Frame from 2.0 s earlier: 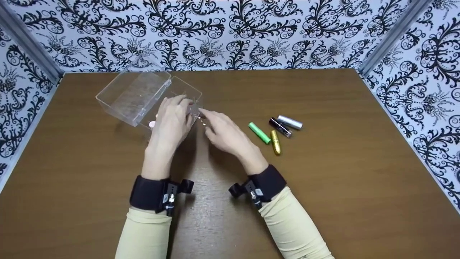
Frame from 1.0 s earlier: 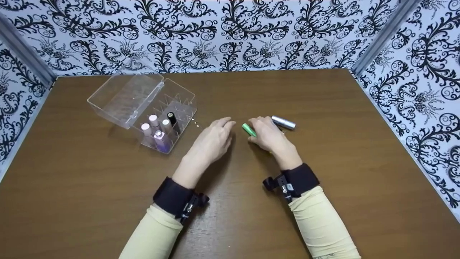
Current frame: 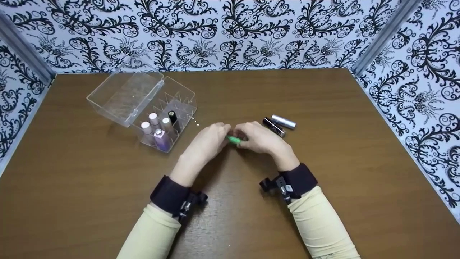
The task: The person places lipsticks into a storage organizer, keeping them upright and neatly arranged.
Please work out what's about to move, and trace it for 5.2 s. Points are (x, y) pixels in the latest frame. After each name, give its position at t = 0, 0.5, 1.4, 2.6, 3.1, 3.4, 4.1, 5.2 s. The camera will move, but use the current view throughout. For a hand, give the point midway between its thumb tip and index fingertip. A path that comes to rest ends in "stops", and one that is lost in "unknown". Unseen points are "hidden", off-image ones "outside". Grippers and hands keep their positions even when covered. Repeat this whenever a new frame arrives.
green lipstick: (235, 140) (220, 114) hidden hidden hidden hidden hidden (179, 111)
left hand: (229, 139) (222, 110) (191, 95) (180, 100) (180, 106) (180, 108) (190, 102) (272, 156)
right hand: (238, 144) (222, 117) (196, 109) (189, 116) (188, 120) (188, 122) (206, 113) (273, 137)

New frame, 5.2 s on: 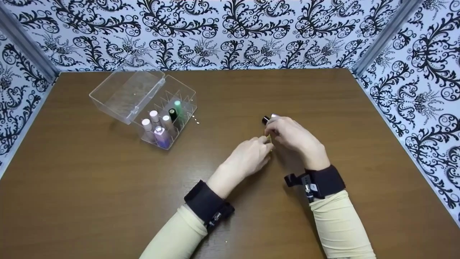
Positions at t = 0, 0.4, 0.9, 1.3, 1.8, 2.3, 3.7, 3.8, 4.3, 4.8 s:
gold lipstick: (270, 139) (266, 140) (252, 126) (238, 112) (210, 95) (189, 89) (184, 99) stops
left hand: (270, 154) (267, 156) (252, 138) (242, 114) (209, 91) (190, 87) (186, 100) (187, 100) (187, 101) (213, 108)
right hand: (271, 136) (267, 141) (254, 140) (243, 120) (216, 100) (196, 98) (191, 113) (191, 113) (200, 107) (229, 107)

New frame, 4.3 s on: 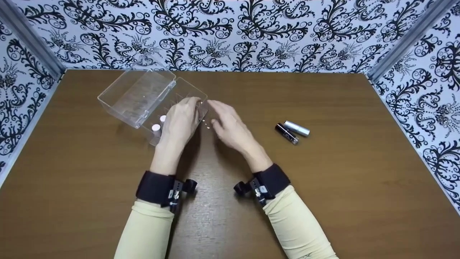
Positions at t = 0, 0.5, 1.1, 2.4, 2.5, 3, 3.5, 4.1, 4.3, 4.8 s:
black lipstick with clear end: (286, 134) (286, 134) (291, 134) (268, 130) (264, 126) (240, 108) (210, 95) (201, 91) (201, 91) (201, 94)
left hand: (199, 106) (227, 115) (273, 143) (262, 131) (260, 127) (241, 107) (212, 95) (201, 88) (200, 89) (201, 93)
right hand: (212, 112) (243, 114) (289, 137) (269, 130) (266, 126) (246, 110) (221, 105) (211, 105) (211, 104) (209, 109)

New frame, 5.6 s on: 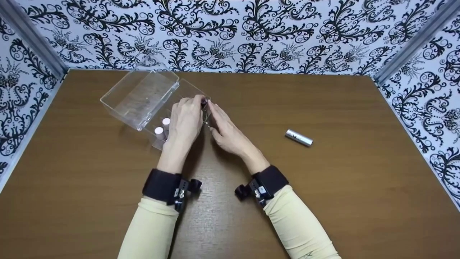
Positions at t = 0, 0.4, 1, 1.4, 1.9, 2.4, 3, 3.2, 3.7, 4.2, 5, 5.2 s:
silver lipstick: (299, 137) (299, 137) (299, 137) (299, 137) (297, 137) (287, 145) (270, 125) (264, 119) (243, 105) (205, 97) (176, 108) (177, 109)
left hand: (202, 104) (204, 102) (233, 112) (259, 133) (282, 139) (284, 144) (270, 127) (265, 122) (242, 106) (205, 98) (177, 107) (177, 109)
right hand: (211, 116) (214, 115) (239, 115) (269, 125) (303, 143) (290, 147) (272, 127) (270, 119) (250, 109) (215, 106) (190, 120) (189, 121)

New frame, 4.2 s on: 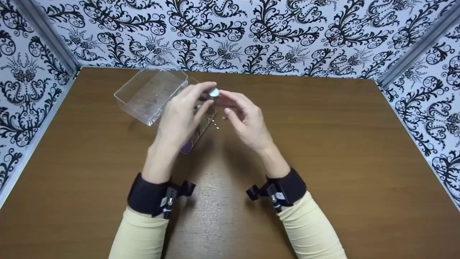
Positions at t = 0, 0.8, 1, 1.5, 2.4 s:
silver lipstick: (213, 94) (185, 104) (186, 105) (186, 105) hidden
left hand: (214, 95) (186, 103) (186, 105) (187, 105) (187, 112)
right hand: (224, 103) (198, 116) (197, 117) (198, 118) (196, 126)

